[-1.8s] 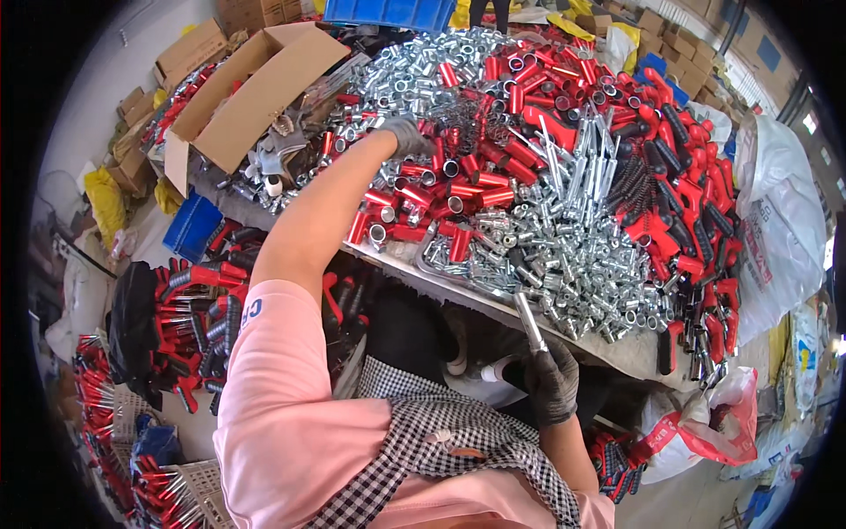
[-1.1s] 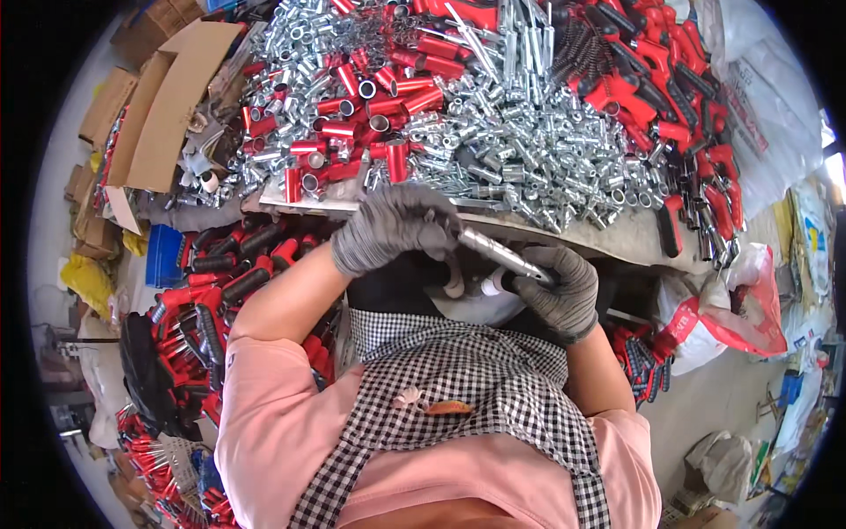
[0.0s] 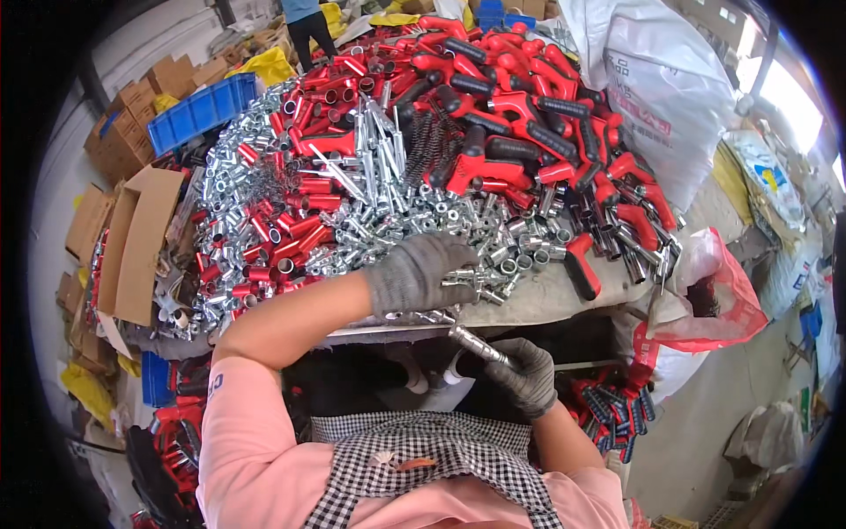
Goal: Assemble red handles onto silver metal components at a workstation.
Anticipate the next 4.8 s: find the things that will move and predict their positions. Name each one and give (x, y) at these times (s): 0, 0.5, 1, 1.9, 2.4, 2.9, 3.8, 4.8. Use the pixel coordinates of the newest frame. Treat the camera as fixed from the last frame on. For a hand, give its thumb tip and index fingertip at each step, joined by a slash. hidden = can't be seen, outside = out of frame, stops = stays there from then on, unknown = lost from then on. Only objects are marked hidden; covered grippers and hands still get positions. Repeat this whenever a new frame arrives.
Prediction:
slim silver metal rod: (481, 348) (504, 352) (565, 330) (490, 344) (407, 369) hidden hidden hidden
wide slotted chrome tube: hidden hidden hidden (414, 276) (322, 340) (369, 394) (412, 363) (386, 395)
small silver plug fitting: (461, 275) (493, 344) (555, 303) (471, 322) (382, 357) hidden hidden hidden
left hand: (472, 308)/(470, 264) (485, 365)/(494, 338) (569, 199)/(563, 187) (405, 273)/(426, 260) (318, 341)/(299, 307) (341, 387)/(343, 378) (354, 295)/(361, 278) (358, 373)/(363, 376)
right hand: (488, 368)/(490, 350) (496, 365)/(502, 340) (564, 346)/(567, 334) (492, 366)/(498, 349) (411, 387)/(415, 367) (395, 417)/(401, 376) (417, 387)/(425, 366) (397, 413)/(395, 376)

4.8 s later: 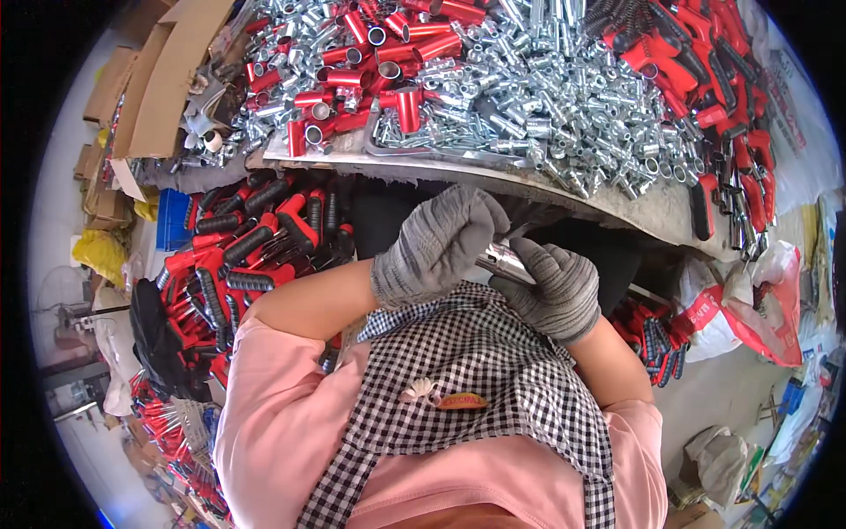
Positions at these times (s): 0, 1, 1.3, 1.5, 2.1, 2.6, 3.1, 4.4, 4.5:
wide slotted chrome tube: (505, 263) (496, 271) (491, 266) (483, 263) (491, 268) (456, 264) (454, 251) (459, 248) (458, 242)
red metal sleeve: (296, 139) (296, 139) (296, 139) (296, 139) (296, 139) (296, 139) (292, 131) (409, 179) (405, 174)
left hand: (488, 227)/(488, 232) (480, 297)/(466, 267) (473, 291)/(460, 259) (466, 280)/(462, 250) (461, 292)/(474, 249) (430, 266)/(448, 219) (306, 142)/(273, 121) (388, 177)/(421, 127) (386, 181)/(416, 126)
right hand: (499, 286)/(517, 240) (506, 285)/(508, 254) (498, 276)/(501, 249) (486, 293)/(487, 234) (509, 289)/(512, 247) (495, 293)/(484, 253) (484, 292)/(482, 250) (507, 290)/(469, 272) (506, 287)/(466, 270)

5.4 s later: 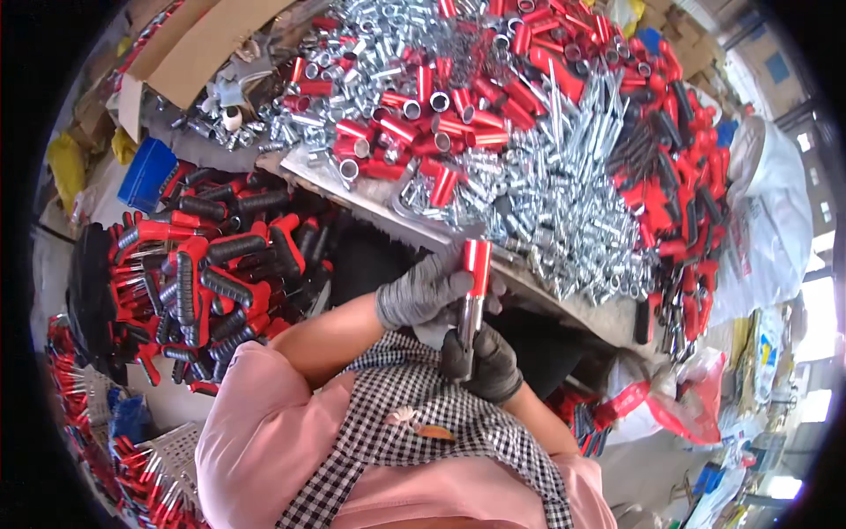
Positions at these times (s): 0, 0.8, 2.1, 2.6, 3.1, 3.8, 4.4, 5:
wide slotted chrome tube: (468, 325) (439, 345) (435, 316) hidden hidden hidden hidden (408, 276)
red metal sleeve: (476, 267) (462, 292) (453, 274) (484, 294) (455, 268) (441, 269) (449, 253) (473, 303)
red and black pistol-grip handle: (560, 75) (560, 75) (560, 75) (560, 75) (560, 75) (586, 51) (635, 283) (558, 336)
black coil spring: hidden hidden hidden (523, 298) (488, 265) (476, 261) (481, 251) (505, 315)
left hand: (472, 280)/(488, 232) (458, 316)/(473, 306) (473, 308)/(459, 298) (485, 312)/(481, 285) (460, 288)/(457, 256) (448, 289)/(442, 266) (442, 262)/(443, 236) (444, 304)/(456, 277)
right hand: (490, 338)/(452, 327) (571, 265)/(574, 258) (649, 118)/(663, 126) (525, 304)/(525, 285) (489, 287)/(477, 218) (576, 59)/(587, 32) (656, 340)/(681, 259) (561, 361)/(549, 320)

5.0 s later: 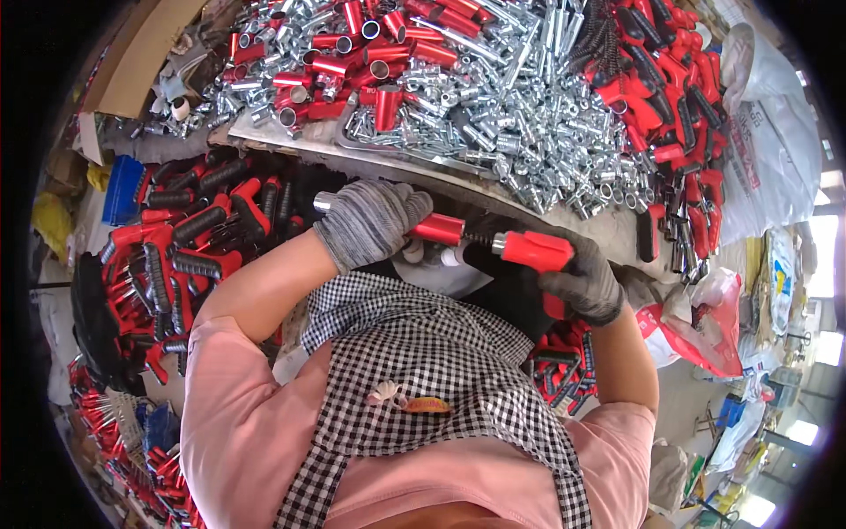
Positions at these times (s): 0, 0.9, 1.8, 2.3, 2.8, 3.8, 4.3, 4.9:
wide slotted chrome tube: (364, 212) (374, 209) (384, 222) (393, 224) (410, 265) (362, 159) (322, 159) (384, 230)
red metal sleeve: (438, 229) (452, 248) (457, 257) (460, 250) (450, 273) (425, 222) (365, 233) hidden
red and black pistol-grip handle: (542, 255) (503, 271) (506, 283) (513, 272) (507, 288) (471, 273) (393, 284) (333, 293)
left hand: (408, 235)/(416, 204) (420, 238)/(424, 223) (410, 252)/(422, 224) (427, 254)/(430, 233) (415, 282)/(416, 259) (328, 166)/(352, 130) (331, 135)/(331, 159) (393, 255)/(402, 258)
right hand: (544, 282)/(527, 236) (484, 292)/(476, 256) (493, 307)/(484, 273) (495, 291)/(489, 268) (494, 299)/(481, 269) (464, 281)/(465, 224) (391, 286)/(383, 237) (495, 169)/(493, 151)

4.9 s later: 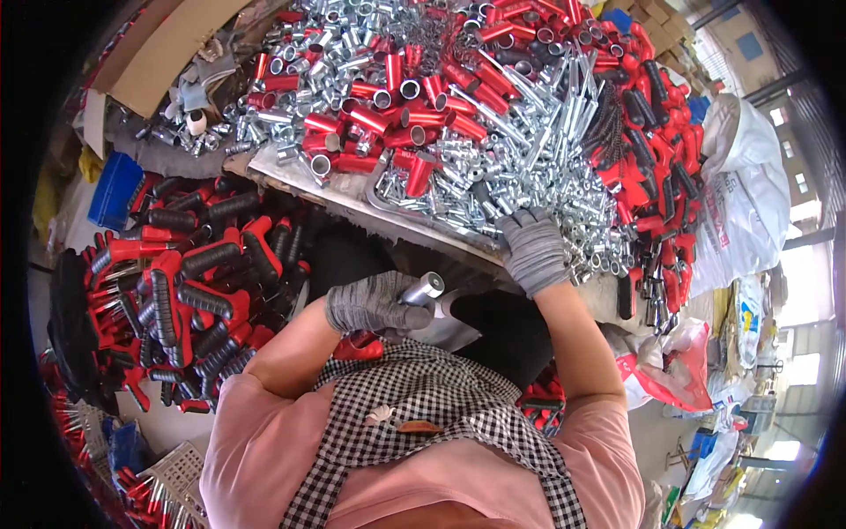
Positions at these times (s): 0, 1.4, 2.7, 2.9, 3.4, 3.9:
wide slotted chrome tube: (415, 294) (390, 277) (438, 304) (435, 309) (441, 321) (393, 265)
red and black pistol-grip handle: (360, 348) (343, 343) hidden hidden hidden (446, 342)
narrow silver nozzle: hidden (417, 259) (473, 289) (482, 293) (490, 311) (341, 181)
knurled silver cap: hidden hidden (464, 297) (463, 298) (464, 315) (354, 205)
left hand: (428, 319)/(427, 319) (409, 288)/(416, 254) (451, 328)/(450, 295) (450, 335)/(449, 305) (454, 346)/(454, 311) (381, 224)/(392, 233)
right hand: (504, 239)/(504, 223) (333, 109)/(330, 89) (454, 326)/(449, 280) (472, 309)/(461, 238) (479, 323)/(466, 278) (461, 346)/(444, 302)

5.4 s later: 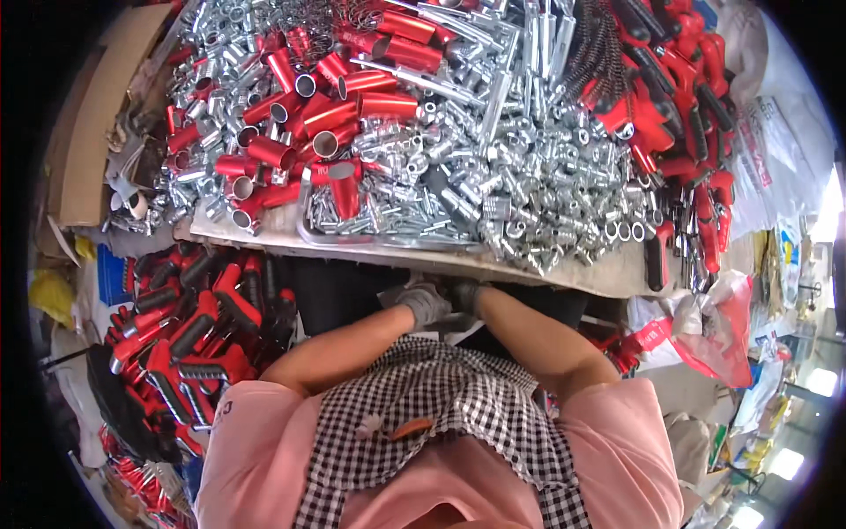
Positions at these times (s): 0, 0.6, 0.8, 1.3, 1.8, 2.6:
wide slotted chrome tube: hidden hidden hidden (493, 369) (602, 397) hidden
red metal sleeve: hidden hidden (458, 308) (524, 393) (625, 440) hidden
red and black pistol-grip handle: hidden hidden hidden (548, 430) (630, 473) hidden
narrow silver nozzle: hidden hidden hidden (464, 348) (578, 349) hidden
knurled silver cap: hidden hidden hidden (476, 357) (586, 363) hidden
left hand: (456, 320)/(453, 301) (463, 321)/(459, 306) (448, 316)/(445, 294) (492, 323)/(495, 347) (567, 360)/(581, 312) (492, 349)/(492, 337)
right hand: (442, 263)/(430, 268) (431, 280)/(427, 281) (471, 345)/(465, 319) (544, 396)/(511, 382) (624, 465)/(626, 429) (583, 358)/(603, 345)

